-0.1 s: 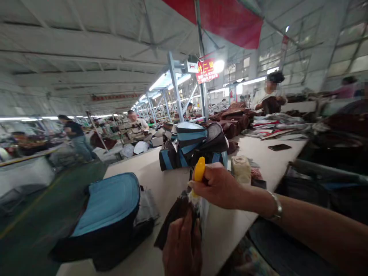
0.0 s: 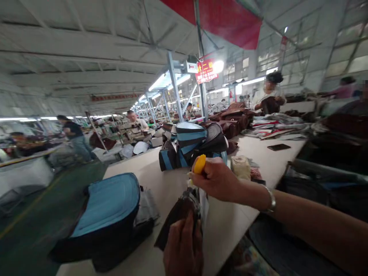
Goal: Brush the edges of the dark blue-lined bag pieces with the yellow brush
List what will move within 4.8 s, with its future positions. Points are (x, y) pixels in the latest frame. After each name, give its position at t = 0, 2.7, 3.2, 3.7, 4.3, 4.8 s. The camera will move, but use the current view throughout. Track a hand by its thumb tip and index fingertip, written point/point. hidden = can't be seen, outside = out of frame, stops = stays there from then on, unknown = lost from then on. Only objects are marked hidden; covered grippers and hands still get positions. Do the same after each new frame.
yellow brush: (197, 169) hidden (280, 198) (270, 193) (219, 189) (214, 182)
dark blue-lined bag piece: (182, 217) (144, 165) stops
dark blue-lined bag piece: (106, 211) (106, 211) (125, 205) (180, 203) (181, 211) (185, 211)
left hand: (195, 227)/(193, 213) (101, 241)/(105, 260) (132, 206)/(124, 217) (201, 229)/(201, 237) (189, 224)/(188, 217) (195, 220)/(194, 214)

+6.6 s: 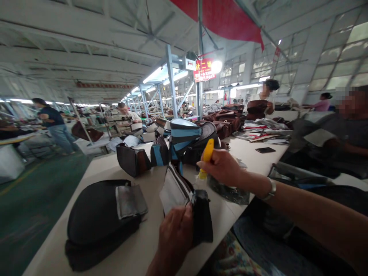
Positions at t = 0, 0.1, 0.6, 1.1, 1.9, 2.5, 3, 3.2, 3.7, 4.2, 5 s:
yellow brush: (206, 159) (216, 160) (204, 198) (201, 183) (194, 171) (229, 180) (225, 183) (215, 182) (212, 192) (223, 189) (207, 189)
dark blue-lined bag piece: (184, 202) (189, 211) (184, 218) (188, 227) (187, 230) (171, 201) (170, 200) (174, 206) (175, 212) (181, 215) (182, 216)
left hand: (189, 215)/(192, 207) (175, 219)/(176, 212) (173, 250)/(159, 234) (171, 215)/(169, 218) (164, 217)/(163, 219) (161, 180)/(159, 175) (189, 215)/(189, 214) (189, 214)/(190, 220) (189, 217)/(190, 221) (195, 223)/(197, 211) (206, 224)/(211, 215)
right hand: (199, 165)/(206, 169) (209, 157)/(215, 162) (202, 189)/(207, 193) (189, 184)/(192, 192) (186, 172)/(188, 176) (231, 175)/(236, 183) (227, 173)/(230, 183) (205, 183)/(207, 184) (202, 192)/(205, 195) (211, 190)/(217, 196) (201, 193)/(208, 196)

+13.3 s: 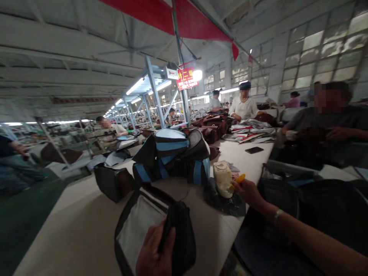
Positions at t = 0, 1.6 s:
yellow brush: (237, 181) (197, 208)
dark blue-lined bag piece: (154, 230) (152, 257)
left hand: (171, 233)/(169, 224) (163, 265)/(163, 250)
right hand: (230, 181)/(234, 186) (191, 216)/(192, 219)

